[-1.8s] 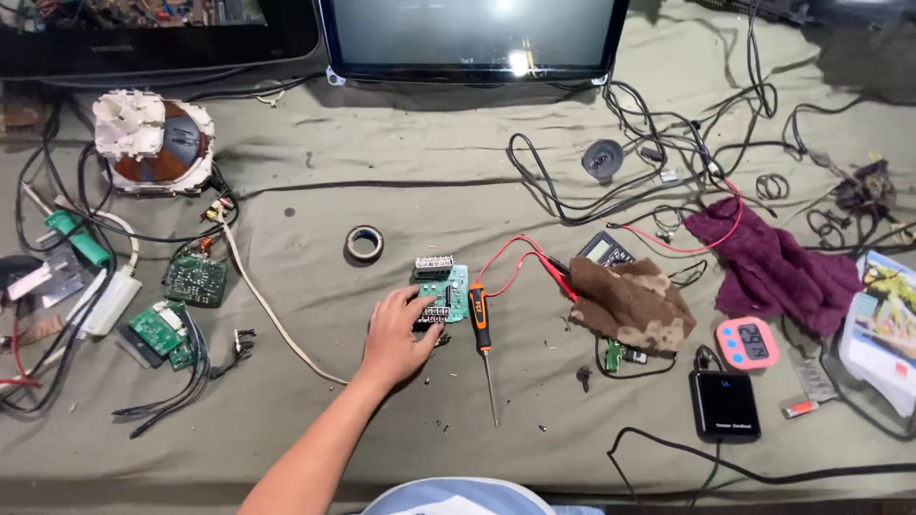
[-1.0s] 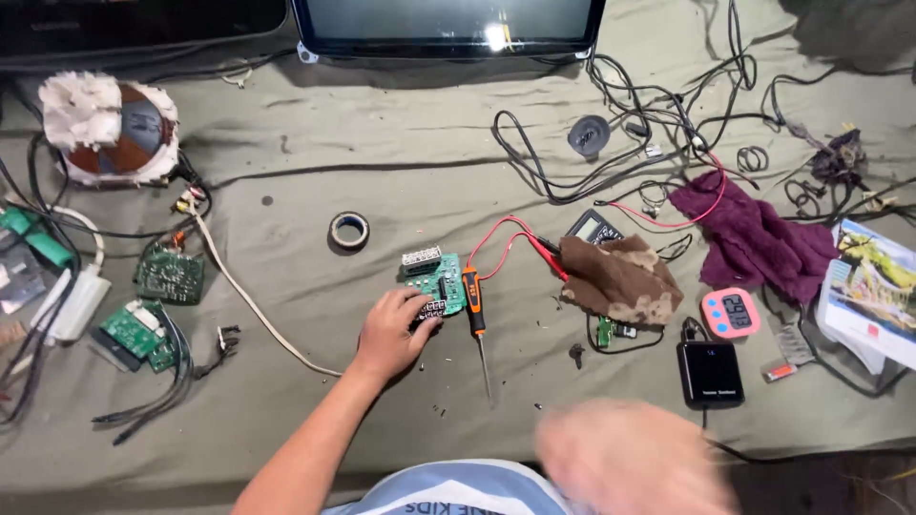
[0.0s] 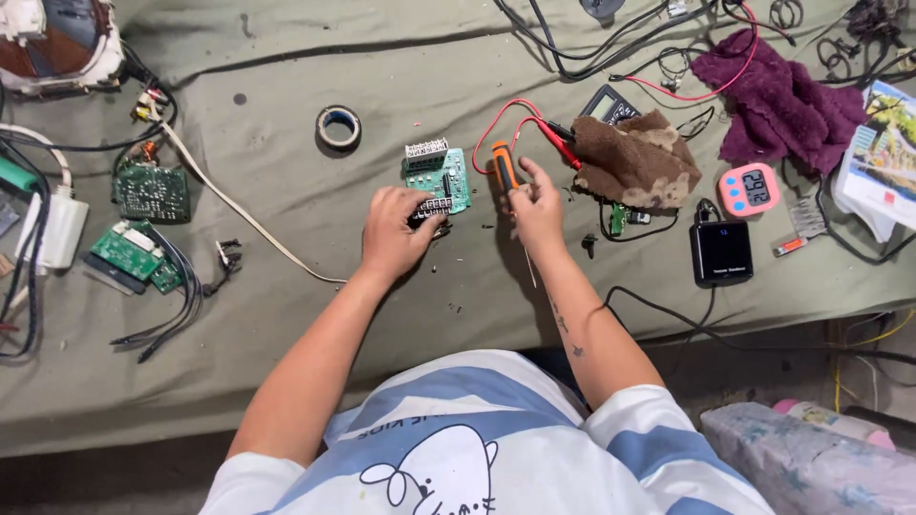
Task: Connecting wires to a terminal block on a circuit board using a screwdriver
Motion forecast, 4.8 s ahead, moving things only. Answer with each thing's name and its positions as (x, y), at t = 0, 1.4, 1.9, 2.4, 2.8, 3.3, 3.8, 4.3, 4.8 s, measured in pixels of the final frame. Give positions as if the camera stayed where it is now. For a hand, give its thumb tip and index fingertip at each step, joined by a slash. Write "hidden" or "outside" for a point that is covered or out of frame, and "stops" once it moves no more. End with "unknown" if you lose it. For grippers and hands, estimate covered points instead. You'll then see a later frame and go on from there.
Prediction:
orange and black screwdriver: (511, 189) (549, 208) (565, 204) (562, 186) (560, 229) (527, 293) (468, 243) stops
beige two-core cable: (242, 213) (242, 213) (242, 213) (242, 213) (242, 213) (262, 233) (299, 228) (301, 229) (296, 238)
left hand: (440, 218)/(432, 199) (439, 218)/(426, 202) (443, 219)/(435, 197) (440, 213)/(439, 206) (441, 221)/(436, 202) (441, 251)/(436, 238) (480, 281)/(481, 276) (487, 295)/(489, 296) (482, 295)/(487, 297)
right hand: (511, 192)/(519, 161) (541, 211)/(552, 178) (545, 195)/(551, 182) (572, 171)/(556, 187) (562, 211)/(569, 218) (520, 309)/(516, 284) (516, 279)/(515, 262) (500, 297)/(505, 286) (493, 288)/(494, 279)

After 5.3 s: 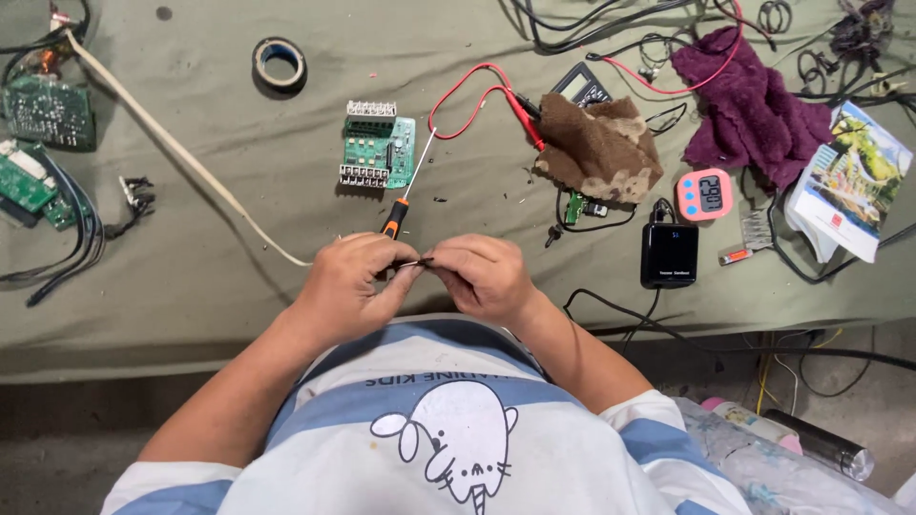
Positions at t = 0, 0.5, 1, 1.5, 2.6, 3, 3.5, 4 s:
left hand: (415, 266)/(417, 264) (414, 268)/(418, 268) (402, 239)/(405, 247) (403, 241)/(412, 245) (394, 244)/(404, 246) (406, 241)/(409, 246) (403, 235)/(409, 247) (413, 258)/(416, 260)
right hand: (432, 262)/(426, 261) (432, 258)/(435, 271) (427, 250)/(427, 224) (422, 237)/(424, 236) (418, 243)/(416, 241) (422, 238)/(425, 241) (441, 227)/(439, 218) (429, 236)/(431, 254)

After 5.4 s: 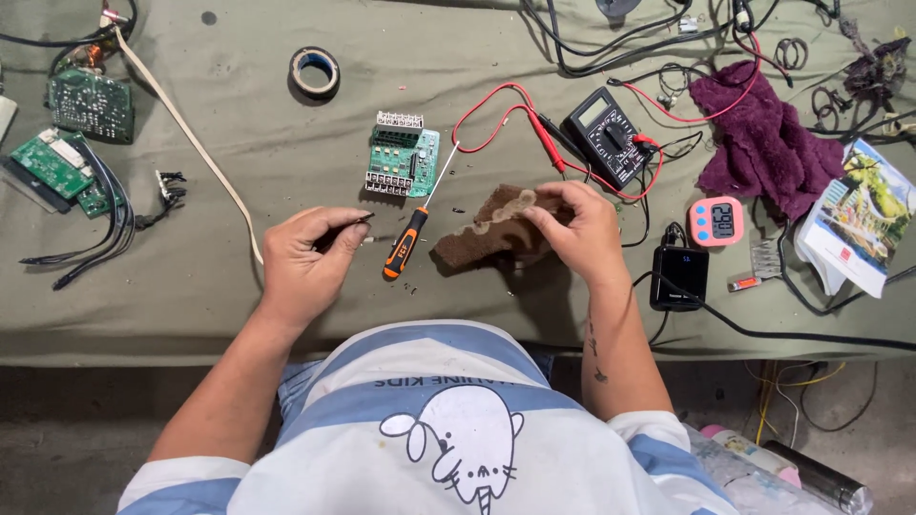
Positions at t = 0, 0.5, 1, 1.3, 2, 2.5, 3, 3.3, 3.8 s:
beige two-core cable: (208, 160) (212, 156) (234, 177) (242, 182) (240, 183) (234, 174) (225, 163) (226, 162) (244, 169)
brown patterned cloth: (501, 232) (502, 232) (520, 230) stops
left hand: (362, 221)/(365, 217) (399, 246)/(406, 240) (426, 277)/(427, 272) (416, 281)/(418, 277) (427, 274)/(434, 269) (418, 259)/(425, 257) (419, 275)/(430, 269) (425, 275)/(428, 269) (428, 277)/(434, 265)
right hand: (527, 209)/(538, 190) (532, 211)/(533, 209) (434, 275)/(434, 271) (442, 271)/(442, 273) (438, 273)/(439, 272) (433, 261)/(432, 258) (439, 263)/(441, 270) (440, 263)/(441, 269) (474, 252)/(472, 275)

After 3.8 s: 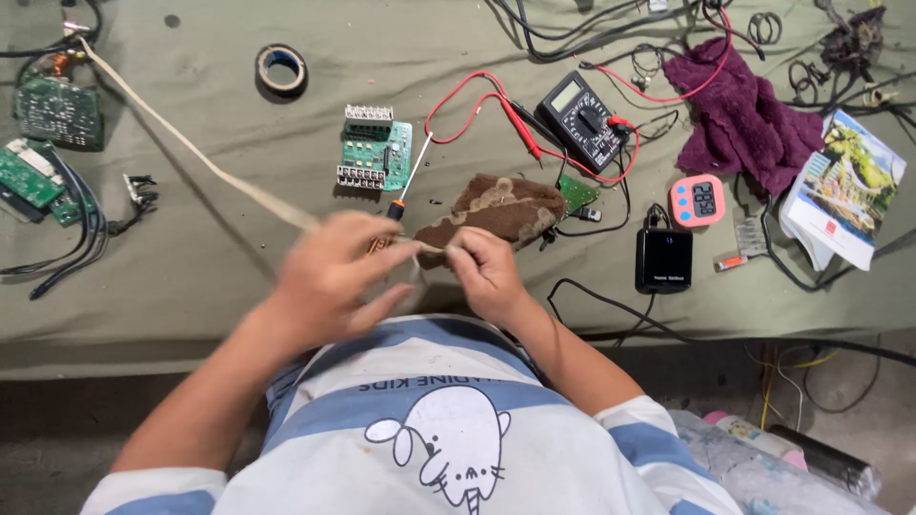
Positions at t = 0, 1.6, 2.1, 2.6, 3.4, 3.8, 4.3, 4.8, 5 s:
orange and black screwdriver: (396, 210) (396, 210) (396, 210) (396, 210) (395, 211) (437, 233) (479, 163) (446, 172) (443, 171)
green circuit board with terminal blocks: (374, 150) (374, 150) (374, 150) (374, 150) (370, 160) (372, 160) (405, 176) stops
black multimeter with test leads: (584, 120) (578, 121) (530, 155) stops
right hand: (451, 243)/(452, 267) (565, 151)/(630, 113) (549, 175)/(565, 164) (496, 197)/(512, 176) (400, 271)/(371, 245) (439, 243)/(433, 218) (513, 150)/(486, 117) (463, 156)/(447, 144) (462, 151)/(443, 147)

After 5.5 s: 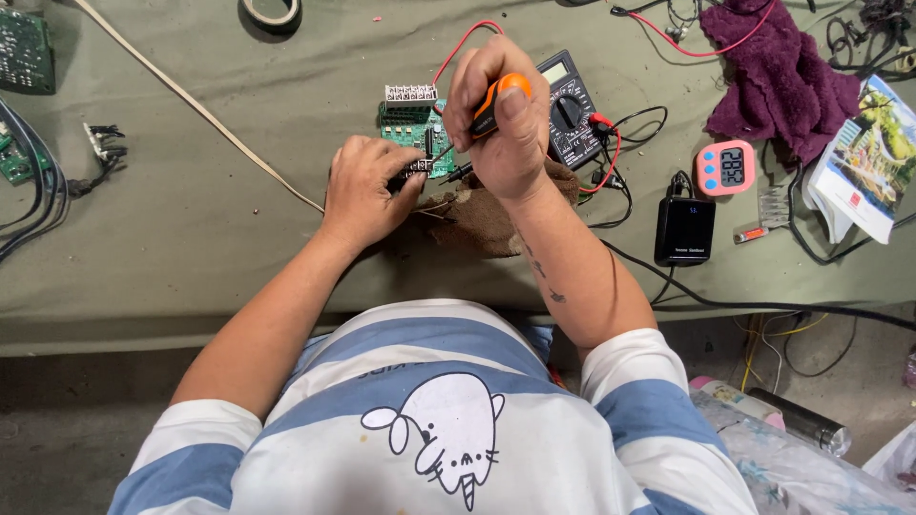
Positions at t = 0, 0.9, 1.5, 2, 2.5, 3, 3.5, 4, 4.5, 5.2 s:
orange and black screwdriver: (484, 122) (483, 118) (472, 106) (485, 121) (499, 106) (487, 104) (439, 120) (502, 109) (487, 123) (465, 111)
green circuit board with terminal blocks: (415, 133) (411, 130) (409, 130) (411, 131) (414, 132) (414, 131) (395, 128) (415, 132) (414, 132) (406, 132)
right hand: (506, 91)/(473, 100) (486, 117)/(468, 133) (473, 95)/(451, 120) (487, 121)/(469, 138) (521, 78)/(492, 103) (500, 82)/(475, 110) (426, 122)/(416, 147) (572, 50)/(528, 72) (511, 81)/(481, 113) (445, 109)/(446, 142)

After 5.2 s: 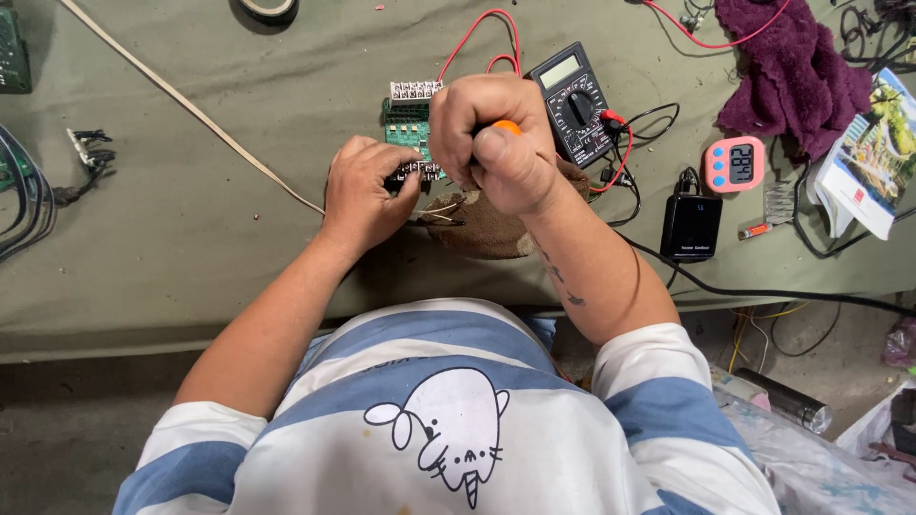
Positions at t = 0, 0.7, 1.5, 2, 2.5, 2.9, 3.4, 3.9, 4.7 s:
orange and black screwdriver: (492, 134) (485, 125) (534, 150) (492, 163) (531, 155) (528, 134) (508, 127) (504, 119) (490, 123)
right hand: (478, 141)/(467, 162) (502, 77)/(471, 108) (513, 140)/(493, 148) (467, 135)/(452, 173) (573, 112)/(539, 133) (501, 117)/(493, 144) (473, 110)/(474, 139) (471, 99)/(468, 133) (453, 105)/(454, 139)

